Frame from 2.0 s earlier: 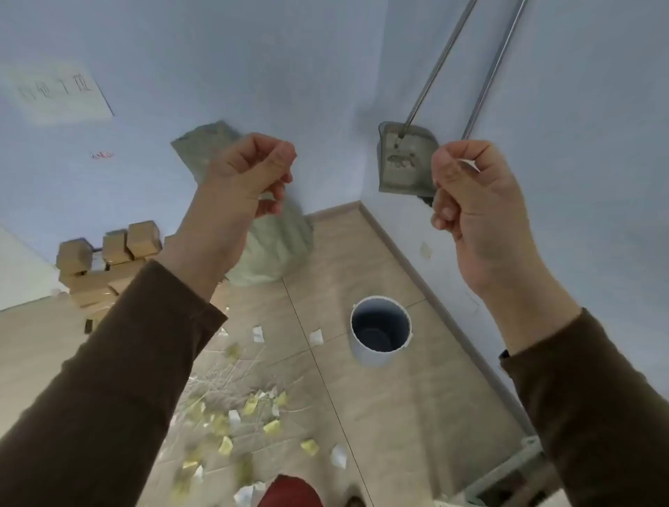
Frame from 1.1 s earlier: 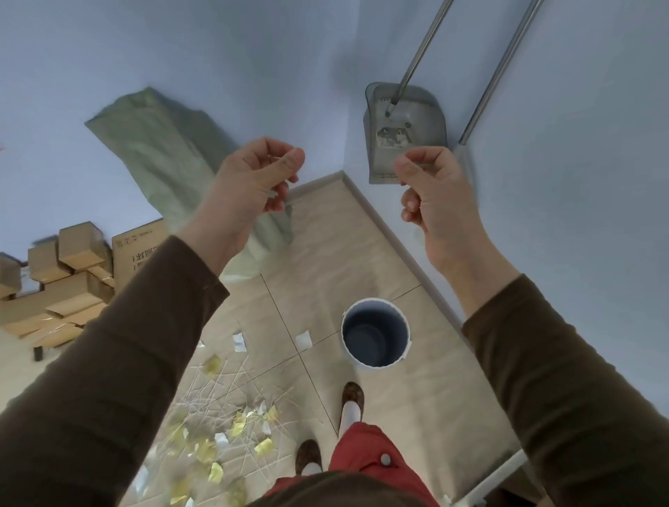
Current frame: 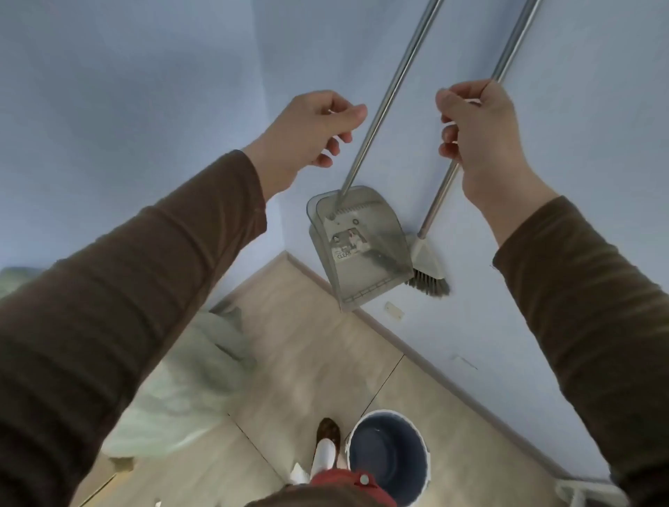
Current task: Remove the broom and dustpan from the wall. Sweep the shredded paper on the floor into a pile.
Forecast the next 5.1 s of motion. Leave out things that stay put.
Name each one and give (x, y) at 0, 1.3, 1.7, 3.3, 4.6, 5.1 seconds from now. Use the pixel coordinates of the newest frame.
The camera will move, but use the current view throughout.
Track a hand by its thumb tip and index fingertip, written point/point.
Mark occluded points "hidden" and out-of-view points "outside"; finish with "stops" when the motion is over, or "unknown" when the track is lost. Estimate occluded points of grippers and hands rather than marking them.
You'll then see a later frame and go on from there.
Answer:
gray broom with metal handle: (439, 199) (460, 148) (439, 166) outside outside outside
long-handled translucent gray dustpan: (359, 246) (362, 228) (355, 260) outside outside outside
left hand: (366, 107)/(355, 124) outside outside outside unknown
right hand: (441, 93)/(450, 94) outside outside outside unknown

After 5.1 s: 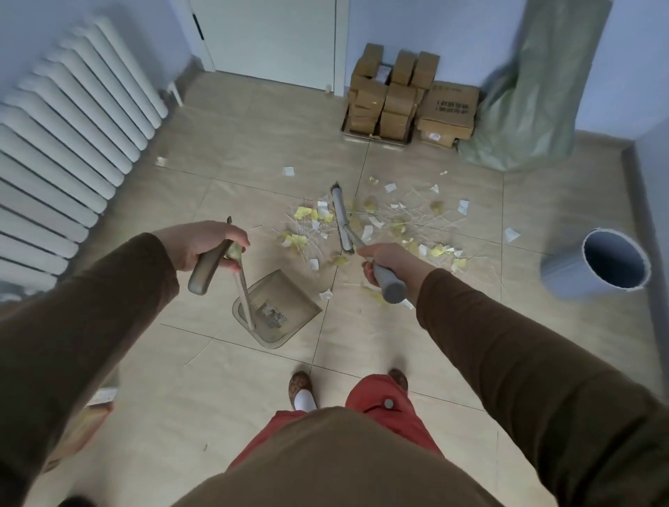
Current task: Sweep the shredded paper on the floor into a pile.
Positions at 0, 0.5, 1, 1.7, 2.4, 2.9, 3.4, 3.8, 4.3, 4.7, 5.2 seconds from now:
gray broom with metal handle: (350, 232) (299, 232) (285, 236) (213, 203) (298, 181) (288, 153) (283, 108) (345, 128) (311, 176) (330, 226) (427, 232)
long-handled translucent gray dustpan: (275, 309) (258, 311) (258, 312) (269, 296) stops
pile of yellow and white shredded paper: (376, 230) (376, 230) (376, 230) (376, 230) (356, 166) (361, 150) (384, 128) (390, 138) (382, 173) (396, 203) (460, 216)
left hand: (251, 249)/(246, 253) (191, 269)/(191, 266) (161, 295)/(145, 290) (205, 246)/(211, 242) (256, 217)/(260, 218) (271, 195)/(276, 197) (277, 166)/(279, 167) (297, 158)/(300, 160) (279, 206)/(282, 209) (289, 230)/(291, 234) (387, 245)/(390, 247)
right hand: (357, 255)/(359, 259) (308, 250)/(316, 256) (290, 254)/(299, 260) (239, 232)/(240, 228) (329, 192)/(329, 194) (323, 174)/(324, 176) (297, 117)/(296, 117) (353, 139)/(351, 140) (341, 205)/(339, 207) (361, 242)/(358, 245) (488, 277)/(474, 265)

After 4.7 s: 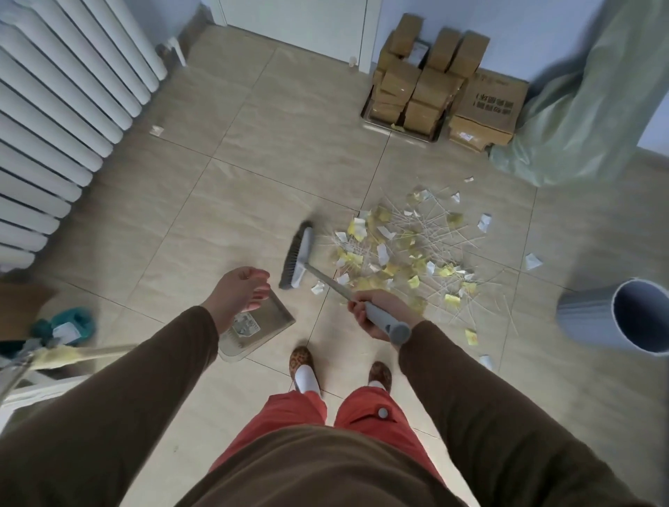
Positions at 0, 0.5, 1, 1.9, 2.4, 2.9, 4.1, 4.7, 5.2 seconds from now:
gray broom with metal handle: (318, 274) (434, 306) (545, 338) (548, 392) outside (602, 318) outside (613, 168) (611, 159)
pile of yellow and white shredded paper: (402, 256) (460, 284) (470, 298) (490, 304) (534, 295) (517, 259) (600, 202) (533, 198) (550, 185)
left hand: (264, 280)/(268, 281) (383, 312)/(386, 313) (455, 340)/(452, 338) (486, 371)/(483, 370) (578, 364)/(570, 361) (557, 309)/(553, 310) (643, 227)/(635, 228) (586, 210)/(586, 210) (555, 181)/(558, 182)
right hand: (352, 298)/(349, 302) (500, 380)/(485, 355) (569, 444)/(563, 408) (522, 418)/(522, 410) outside/(666, 431) (604, 365)/(594, 358) outside (625, 201)/(615, 189) outside/(658, 198)

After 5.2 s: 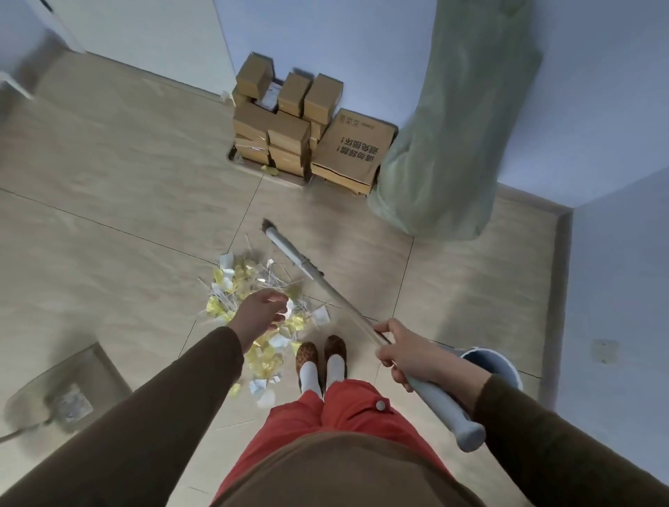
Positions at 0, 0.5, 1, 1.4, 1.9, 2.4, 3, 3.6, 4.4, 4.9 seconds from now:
gray broom with metal handle: (326, 286) (290, 224) (234, 306) (263, 341) (232, 427) outside outside outside outside outside
long-handled translucent gray dustpan: (69, 399) (69, 399) (69, 399) (69, 399) (69, 399) (69, 399) (69, 399) (69, 399) (58, 425) (119, 443)
pile of yellow and white shredded paper: (256, 319) (259, 305) (193, 339) (172, 372) (170, 420) (133, 480) outside (230, 335) stops
left hand: (282, 303)/(289, 303) (243, 313)/(248, 308) (174, 330)/(181, 327) (140, 375)/(151, 371) (135, 452)/(144, 448) outside outside outside outside outside
right hand: (381, 355)/(373, 334) (298, 267)/(304, 248) (311, 359)/(301, 341) (276, 429)/(285, 405) (230, 500)/(237, 480) outside outside outside outside outside

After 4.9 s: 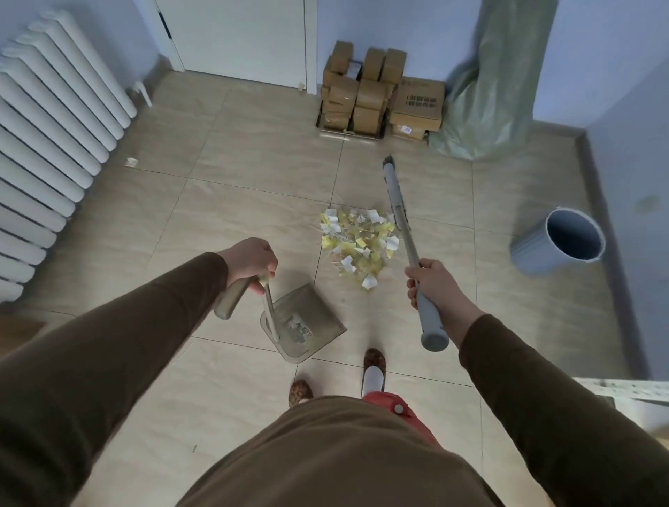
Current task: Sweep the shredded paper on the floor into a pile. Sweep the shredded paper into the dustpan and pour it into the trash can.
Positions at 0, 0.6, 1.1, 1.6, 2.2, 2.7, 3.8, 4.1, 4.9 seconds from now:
gray broom with metal handle: (405, 230) (481, 203) (452, 187) (426, 234) (427, 206) (393, 170) (446, 223) (418, 242) (445, 234)
long-handled translucent gray dustpan: (301, 324) (346, 299) (347, 295) (351, 278) (357, 278) (326, 269) (349, 273) (347, 275) (344, 267)
pile of yellow and white shredded paper: (358, 243) (358, 243) (358, 243) (356, 246) (352, 233) (342, 232) (366, 242) (360, 247) (366, 240)
left hand: (269, 270)/(273, 269) (383, 198)/(384, 202) (394, 176)/(392, 178) (396, 172)/(393, 172) (367, 226)/(368, 223) (339, 204)/(339, 199) (358, 212)/(354, 213) (372, 215)/(359, 220) (353, 238)/(357, 232)
right hand: (407, 271)/(414, 262) (476, 231)/(476, 230) (468, 210)/(464, 223) (450, 273)/(441, 271) (466, 245)/(458, 240) (419, 198)/(413, 193) (466, 254)/(464, 247) (446, 277)/(436, 266) (499, 276)/(488, 265)

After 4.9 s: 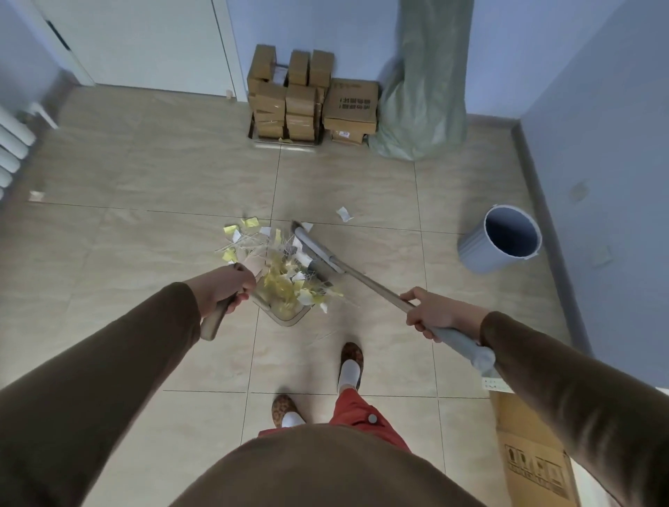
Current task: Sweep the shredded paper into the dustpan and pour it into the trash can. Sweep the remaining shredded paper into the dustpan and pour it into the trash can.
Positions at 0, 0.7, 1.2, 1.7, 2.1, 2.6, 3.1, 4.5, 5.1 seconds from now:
gray broom with metal handle: (352, 273) (395, 314) (432, 301) (462, 299) (464, 305) (464, 302) (496, 289) (521, 172) (600, 147)
long-handled translucent gray dustpan: (286, 290) (339, 240) (508, 186) (611, 163) (602, 161) (640, 168) (605, 149) (455, 138) (497, 144)
pile of yellow and white shredded paper: (284, 275) (350, 238) (577, 172) outside outside (507, 239) stops
left hand: (246, 292)/(250, 284) (275, 247)/(287, 238) (441, 196)/(451, 189) (515, 219)/(527, 219) (487, 239)/(498, 232) (489, 228)/(500, 219) (499, 179)/(512, 182) (439, 77)/(443, 50) (483, 161)/(478, 157)
right hand: (410, 317)/(400, 302) (415, 326)/(417, 328) (441, 328)/(445, 331) (466, 334)/(469, 335) (467, 341)/(476, 342) (471, 338)/(472, 339) (518, 312)/(523, 319) (559, 194)/(549, 202) (637, 188)/(627, 183)

